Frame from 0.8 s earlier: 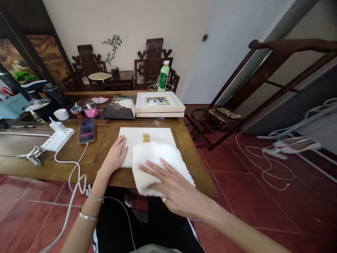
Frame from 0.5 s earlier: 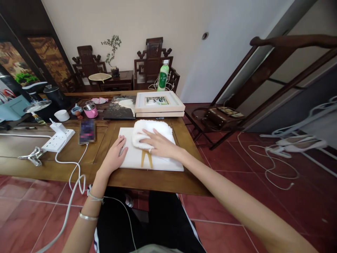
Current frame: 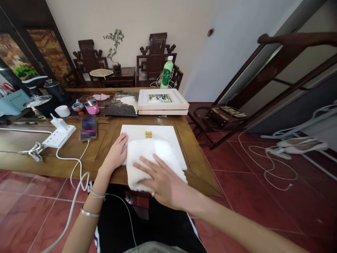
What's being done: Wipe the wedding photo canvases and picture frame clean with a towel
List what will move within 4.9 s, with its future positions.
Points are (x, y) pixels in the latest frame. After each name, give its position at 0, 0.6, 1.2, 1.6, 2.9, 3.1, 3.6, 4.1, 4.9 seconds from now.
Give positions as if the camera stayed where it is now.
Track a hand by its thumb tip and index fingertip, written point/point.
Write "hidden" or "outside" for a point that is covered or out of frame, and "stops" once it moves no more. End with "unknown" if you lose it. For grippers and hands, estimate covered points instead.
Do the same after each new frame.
white fluffy towel: (153, 164) (151, 135) (152, 138) (142, 141) (172, 130) (181, 149) (172, 126) (184, 167) (181, 157)
left hand: (127, 146)/(131, 136) (128, 144)/(130, 136) (128, 145)/(130, 137) (119, 135)/(122, 125) (129, 145)/(132, 138) stops
right hand: (154, 188)/(136, 184) (145, 151)/(135, 145) (152, 156)/(139, 150) (136, 160)/(126, 156) (165, 138)/(159, 136) (179, 165)/(170, 165) (165, 135)/(158, 134) (191, 192)/(178, 195) (179, 178)/(168, 180)

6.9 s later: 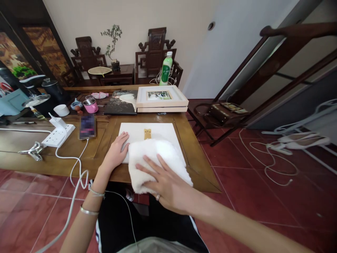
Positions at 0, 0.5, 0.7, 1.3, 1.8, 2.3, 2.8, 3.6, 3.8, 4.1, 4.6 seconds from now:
white fluffy towel: (156, 165) (151, 125) (151, 134) (151, 127) (149, 160) (150, 125) (150, 153) (134, 122) (158, 123) (177, 140) (171, 129)
left hand: (129, 144)/(132, 136) (129, 143)/(131, 136) (127, 143)/(131, 136) (127, 143)/(131, 136) (127, 142)/(131, 136) (128, 141)/(130, 133) (123, 139)/(127, 131) (128, 144)/(131, 136) stops
right hand: (158, 190)/(141, 188) (143, 133)/(136, 130) (144, 149)/(135, 144) (142, 138)/(136, 135) (138, 180)/(129, 175) (139, 134)/(135, 131) (144, 176)/(134, 177) (124, 127)/(122, 129) (147, 124)/(143, 126) (173, 155)/(165, 156) (167, 140)/(161, 141)

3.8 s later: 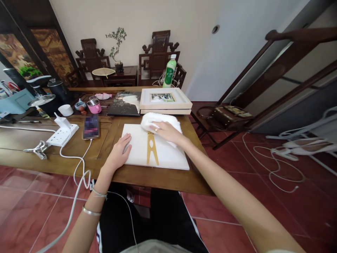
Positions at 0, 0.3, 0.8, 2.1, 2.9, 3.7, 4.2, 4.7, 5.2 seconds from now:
white fluffy towel: (161, 124) (181, 142) (174, 131) (175, 128) (176, 130) (179, 144) (179, 142) (177, 139) (179, 149)
right hand: (151, 126)/(146, 127) (177, 157)/(168, 158) (171, 142)/(164, 143) (166, 137)/(162, 136) (168, 139)/(162, 139) (175, 160)/(169, 161) (169, 151)/(163, 150) (169, 152)/(161, 151) (172, 167)/(163, 167)

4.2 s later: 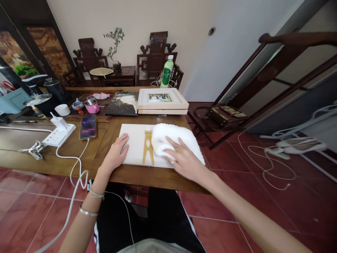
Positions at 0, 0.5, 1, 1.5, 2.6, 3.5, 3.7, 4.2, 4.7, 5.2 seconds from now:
white fluffy towel: (176, 142) (174, 139) (176, 149) (172, 134) (171, 133) (158, 136) (157, 128) (153, 157) (152, 129) (152, 156)
right hand: (166, 151)/(160, 150) (166, 152)/(159, 151) (169, 166)/(160, 167) (164, 146)/(158, 146) (162, 142)/(156, 142) (155, 149)/(144, 149) (148, 138)/(141, 135) (152, 180)/(139, 178) (141, 138)/(137, 135) (147, 177)/(135, 175)

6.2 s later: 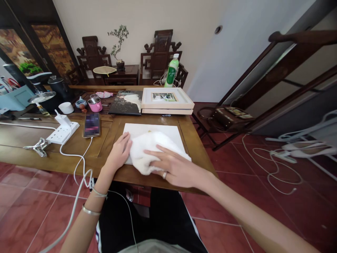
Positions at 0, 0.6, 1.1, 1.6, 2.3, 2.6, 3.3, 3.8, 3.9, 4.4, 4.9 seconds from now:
white fluffy towel: (156, 152) (136, 123) (176, 127) (179, 143) (180, 146) (181, 144) (185, 157) (177, 126) (177, 125) (187, 167) (178, 126)
right hand: (157, 170)/(147, 173) (124, 127)/(122, 131) (167, 134)/(163, 133) (174, 159)/(169, 160) (174, 162)/(168, 163) (177, 159)/(171, 160) (180, 175)/(175, 178) (169, 132)/(164, 131) (168, 127)/(164, 126) (181, 187)/(176, 190) (169, 132)/(163, 131)

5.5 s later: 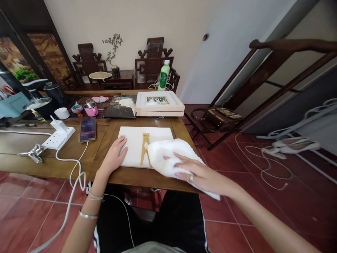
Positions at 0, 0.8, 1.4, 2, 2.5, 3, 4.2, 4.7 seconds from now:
white fluffy towel: (177, 161) (169, 165) (159, 129) (154, 156) (151, 139) (153, 139) (169, 135) (166, 137)
right hand: (174, 175)/(167, 174) (164, 184)/(154, 184) (146, 137)/(143, 133) (150, 177)/(140, 176) (138, 153)/(133, 149) (145, 152)/(139, 150) (159, 147)/(154, 146) (153, 145)/(148, 144)

